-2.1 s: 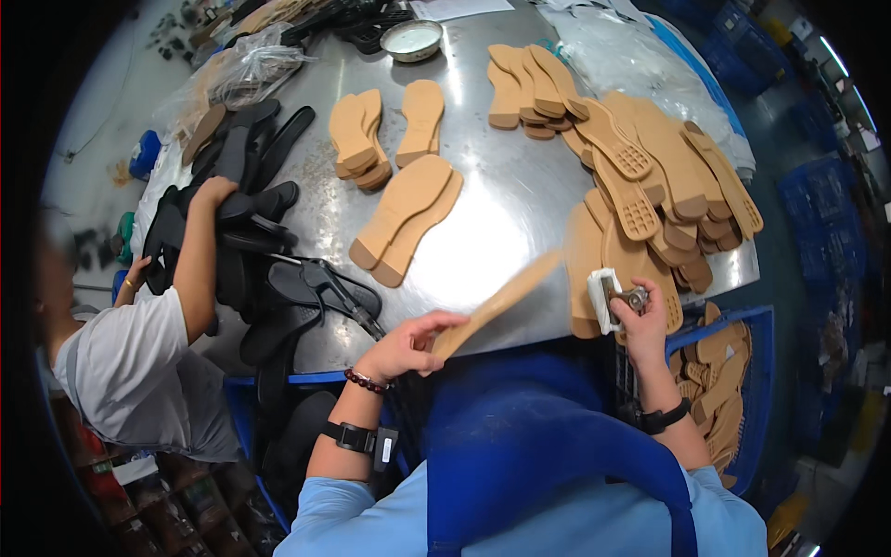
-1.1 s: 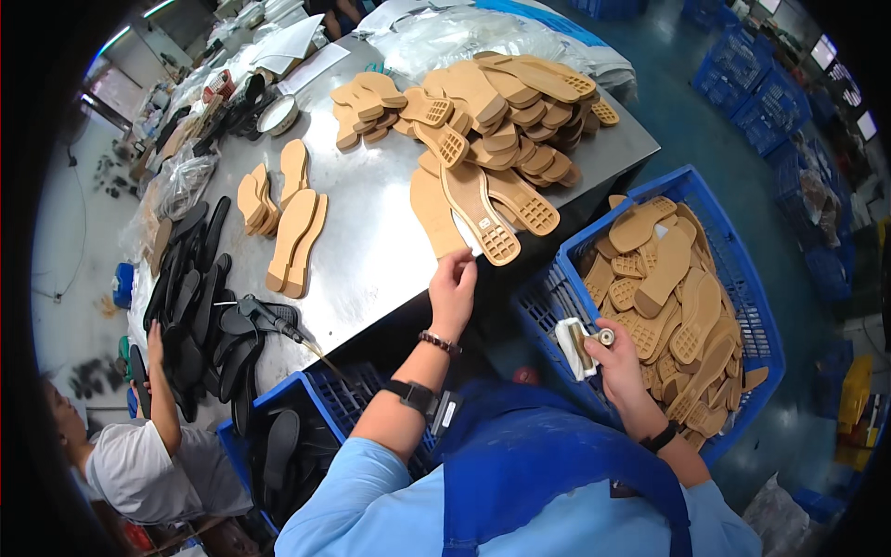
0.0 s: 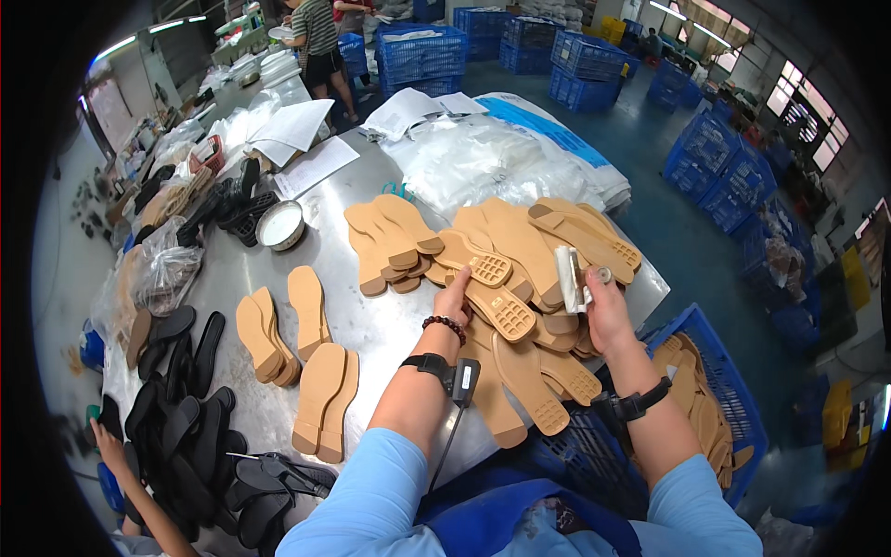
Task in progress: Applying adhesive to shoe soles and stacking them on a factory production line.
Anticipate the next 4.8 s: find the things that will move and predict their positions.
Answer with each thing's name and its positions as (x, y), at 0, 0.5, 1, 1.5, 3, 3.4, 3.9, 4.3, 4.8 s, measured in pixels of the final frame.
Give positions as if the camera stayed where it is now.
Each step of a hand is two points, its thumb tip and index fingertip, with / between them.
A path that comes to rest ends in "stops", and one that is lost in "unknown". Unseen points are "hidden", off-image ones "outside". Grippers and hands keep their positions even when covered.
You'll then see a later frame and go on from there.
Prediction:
white adhesive roller: (575, 278) (571, 318) (538, 386) (497, 394) (404, 343) (422, 415) (447, 371) (411, 309) (421, 299)
tan shoe sole: (471, 259) (462, 271) (408, 381) (401, 384) (419, 415) (410, 405) (381, 220) stops
tan shoe sole: (497, 306) (499, 329) (436, 442) (418, 373) (418, 373) (418, 373) (418, 373) (416, 360) (395, 343)
left hand: (467, 268)/(468, 276) (470, 289)/(471, 289) (418, 407)/(407, 395) (461, 431)/(412, 394) (422, 469)/(421, 458) (407, 469)/(410, 456) (373, 258)/(375, 258) (447, 424)/(411, 376) (396, 392)/(354, 338)
right hand: (590, 267)/(581, 267) (589, 308)/(581, 303) (545, 369)/(536, 369) (505, 372)/(493, 376) (415, 341)/(403, 329) (436, 421)/(429, 398) (452, 376)/(454, 351) (422, 305)/(416, 295) (430, 297)/(432, 281)

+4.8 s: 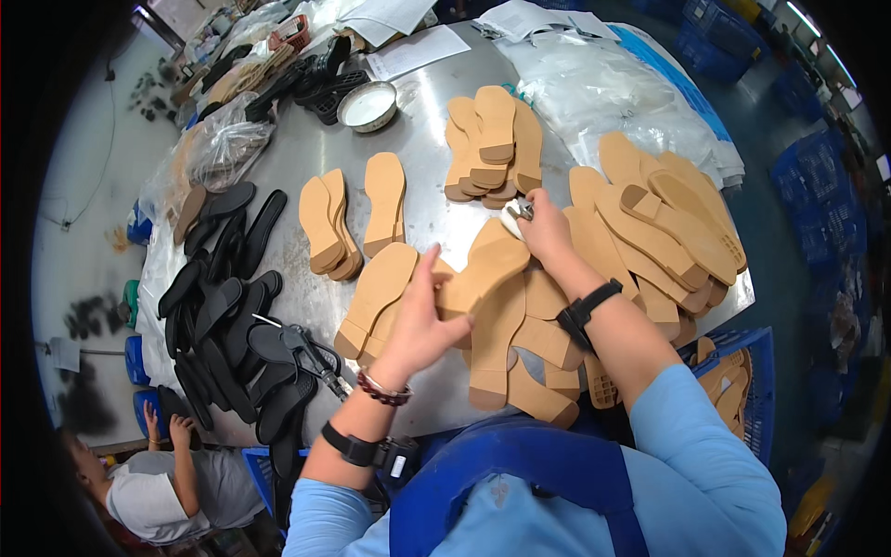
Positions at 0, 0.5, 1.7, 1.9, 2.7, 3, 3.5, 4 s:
white adhesive roller: (515, 217) (479, 367) (519, 241) (469, 299) (540, 216) (534, 236) (423, 295) (419, 266)
tan shoe sole: (483, 267) (491, 126) (490, 131) (490, 131) (490, 131) hidden hidden hidden
tan shoe sole: (497, 331) (497, 331) (421, 303) (363, 296) hidden hidden (353, 302) (353, 302)
tan shoe sole: hidden (477, 277) (477, 277) (477, 277) (462, 258) (489, 106) (469, 117) (469, 117)
left hand: (468, 321)/(435, 249) (504, 131)/(475, 81) (402, 364)/(412, 340) (349, 355)/(352, 335) (410, 289)/(428, 239) (478, 120)/(468, 108) (425, 337)/(413, 329) (454, 298)/(450, 290)
right hand: (527, 217)/(532, 201) (501, 357)/(491, 339) (529, 248)/(538, 225) (485, 301)/(474, 283) (543, 218)/(559, 206) (539, 237)/(553, 218) (435, 290)/(421, 281) (432, 267)/(427, 234)

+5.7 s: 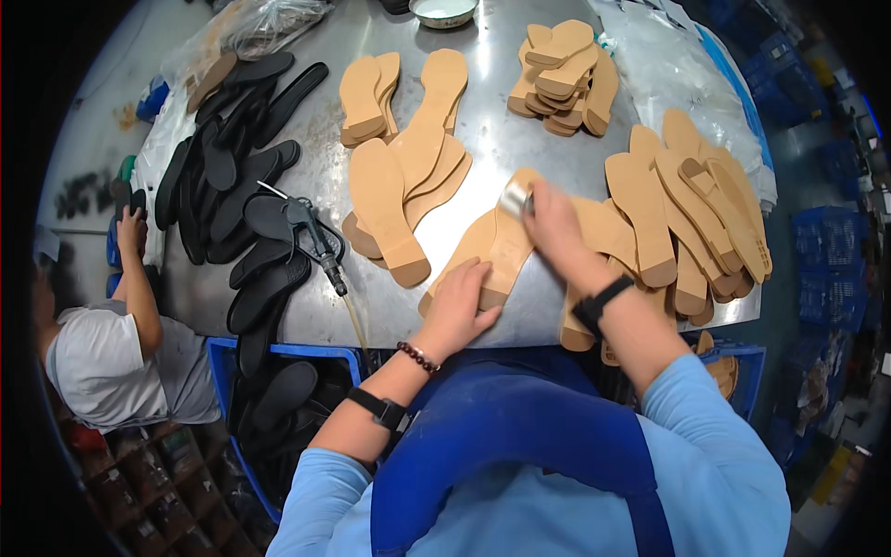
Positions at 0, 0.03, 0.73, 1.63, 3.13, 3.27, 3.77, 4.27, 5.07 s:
white adhesive roller: (517, 199) (527, 181) (453, 289) (678, 219) (655, 362) (622, 323) (552, 266) (504, 185) (498, 257)
tan shoe sole: (508, 244) (513, 244) (563, 51) (589, 80) stops
tan shoe sole: (466, 253) (466, 253) (466, 253) (423, 165) (407, 207) stops
tan shoe sole: (606, 230) (606, 230) (606, 230) (606, 230) (560, 214) (529, 226) (534, 210) stops
tan shoe sole: hidden hidden (621, 303) (621, 303) (634, 300) (607, 252) (506, 279) (508, 277) (501, 223)
left hand: (485, 303)/(476, 264) (491, 304)/(487, 263) (560, 107)/(535, 64) (465, 217)/(461, 189) (556, 235)/(556, 212) (510, 250)/(505, 220) (471, 310)/(469, 310) (493, 327)/(493, 308) (480, 276)/(478, 245)
right hand: (529, 209)/(532, 190) (536, 193)/(541, 176) (467, 283)/(464, 263) (680, 217)/(696, 212) (656, 344)/(673, 334) (617, 323)/(643, 306) (555, 279)/(565, 254) (512, 181)/(514, 159) (524, 234)/(532, 207)

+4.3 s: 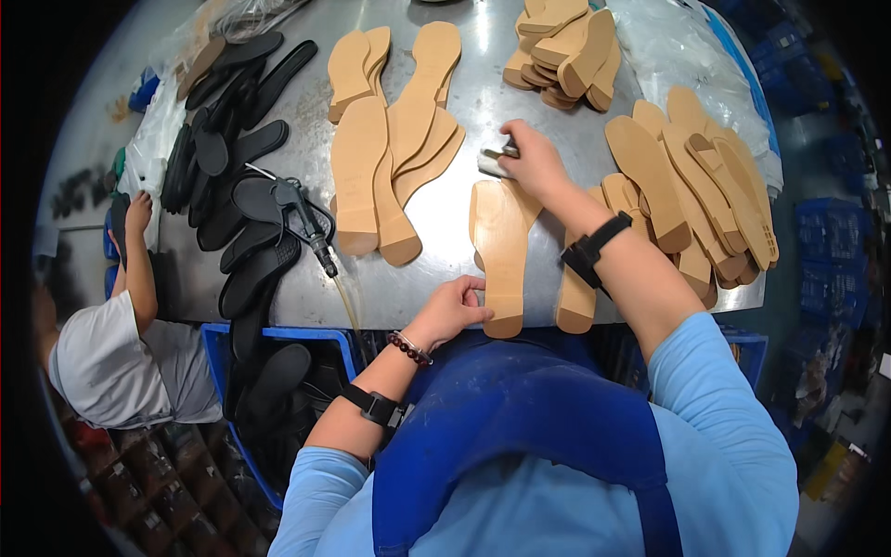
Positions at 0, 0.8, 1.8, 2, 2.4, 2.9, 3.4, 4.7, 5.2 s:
white adhesive roller: (497, 160) (489, 236) (508, 178) (529, 136) (555, 135) (564, 144) (655, 258) (529, 27) (650, 34)
tan shoe sole: (526, 205) (526, 205) (526, 205) (526, 205) (526, 205) (513, 198) (582, 15) hidden hidden
tan shoe sole: (501, 256) (494, 199) (413, 171) (501, 210) (503, 204) (503, 198) (582, 12) (572, 20) (572, 20)
left hand: (486, 309)/(486, 289) (472, 256)/(469, 223) (413, 204)/(424, 201) (480, 225)/(481, 228) (494, 231)/(469, 193) (497, 219)/(497, 209) (594, 50)/(565, 31) (500, 26)/(520, 37) (528, 100)/(528, 99)
right hand: (505, 156)/(507, 133) (518, 212)/(526, 184) (525, 182)/(521, 166) (534, 141)/(542, 123) (555, 145)/(570, 130) (575, 144)/(595, 132) (659, 259)/(684, 247) (542, 19)/(551, 7) (661, 30)/(670, 33)

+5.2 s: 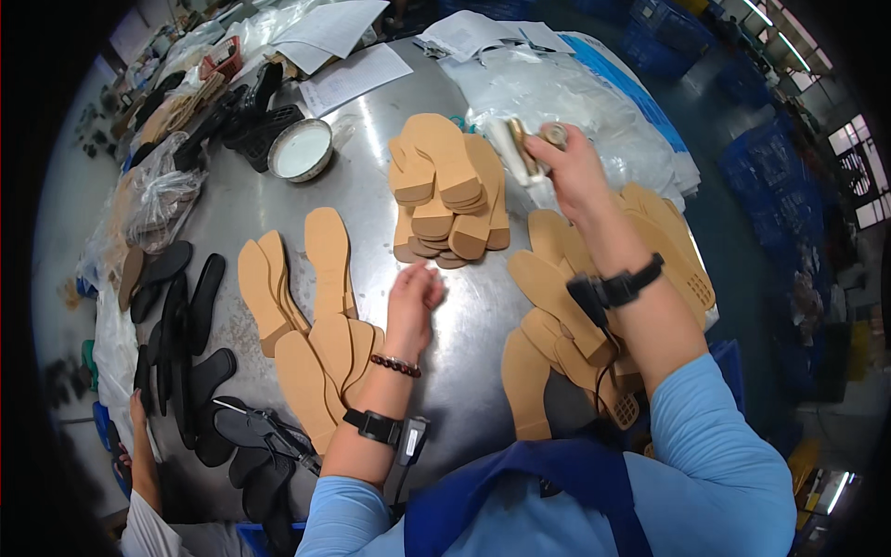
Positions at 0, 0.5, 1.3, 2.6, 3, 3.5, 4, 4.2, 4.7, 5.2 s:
white adhesive roller: (521, 149) (703, 280) (641, 308) (479, 397) (492, 463) (600, 354) (415, 342) (434, 271) (493, 375) (501, 271)
tan shoe sole: hidden (617, 286) (571, 273) (493, 386) (487, 388) (431, 330) (308, 383) stops
tan shoe sole: hidden hidden hidden (438, 393) (435, 415) (435, 415) (435, 415) (433, 382) (411, 331) (436, 168)
tan shoe sole: hidden hidden hidden hidden hidden (497, 375) (497, 375) (497, 375) (497, 375) (504, 355)
left hand: (429, 273)/(430, 265) (569, 328)/(566, 332) (595, 298)/(559, 277) (419, 381)/(427, 356) (501, 388)/(520, 386) (405, 359)/(403, 344) (307, 406)/(274, 390) (430, 404)/(389, 368) (435, 375)/(406, 331) (527, 377)/(507, 327)
right hand: (530, 142)/(541, 133) (716, 276)/(712, 276) (657, 297)/(663, 292) (495, 399)/(495, 387) (507, 458)/(503, 453) (602, 359)/(616, 337) (427, 330)/(420, 323) (446, 265)/(445, 250) (509, 371)/(505, 360) (504, 271)/(514, 254)

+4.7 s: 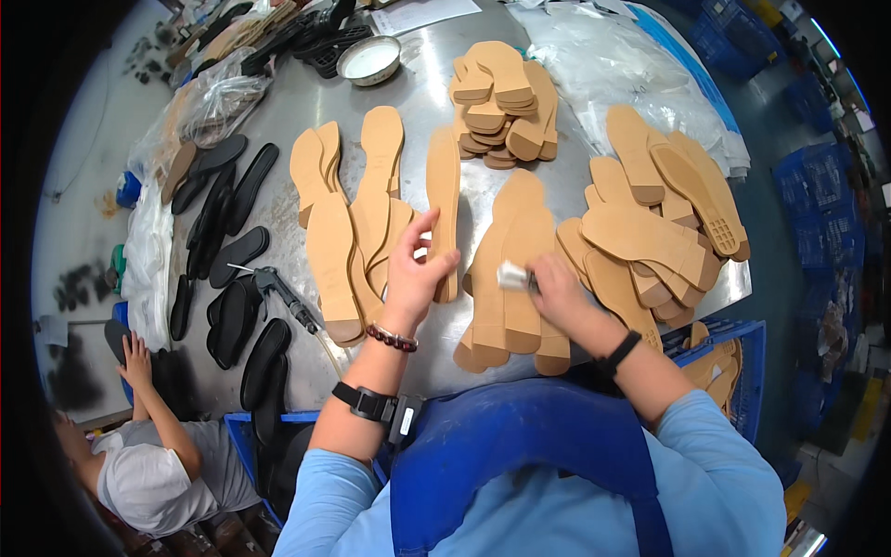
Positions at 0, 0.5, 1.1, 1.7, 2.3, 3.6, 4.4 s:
white adhesive roller: (517, 277) (539, 182) (535, 268) (482, 250) (473, 332) (525, 168) (587, 210)
tan shoe sole: (443, 212) (488, 83) (488, 83) (488, 83) (488, 83) (488, 83) hidden
tan shoe sole: (526, 267) (530, 256) (340, 216) (326, 259) hidden hidden hidden
tan shoe sole: (489, 290) (489, 290) (489, 290) (484, 287) (326, 257) (310, 263) hidden
tan shoe sole: (523, 191) (523, 191) (523, 191) (523, 191) (523, 191) (523, 191) (516, 60)
left hand: (459, 251)/(437, 209) (551, 284)/(537, 225) (365, 297)/(356, 251) (504, 347)/(484, 288) (348, 324)/(326, 279) (484, 304)/(456, 242) (502, 106)/(480, 66)
right hand: (534, 278)/(531, 262) (541, 183)/(553, 168) (537, 281)/(549, 256) (499, 260)/(493, 245) (499, 309)/(501, 291) (536, 176)/(531, 163) (588, 213)/(608, 201)

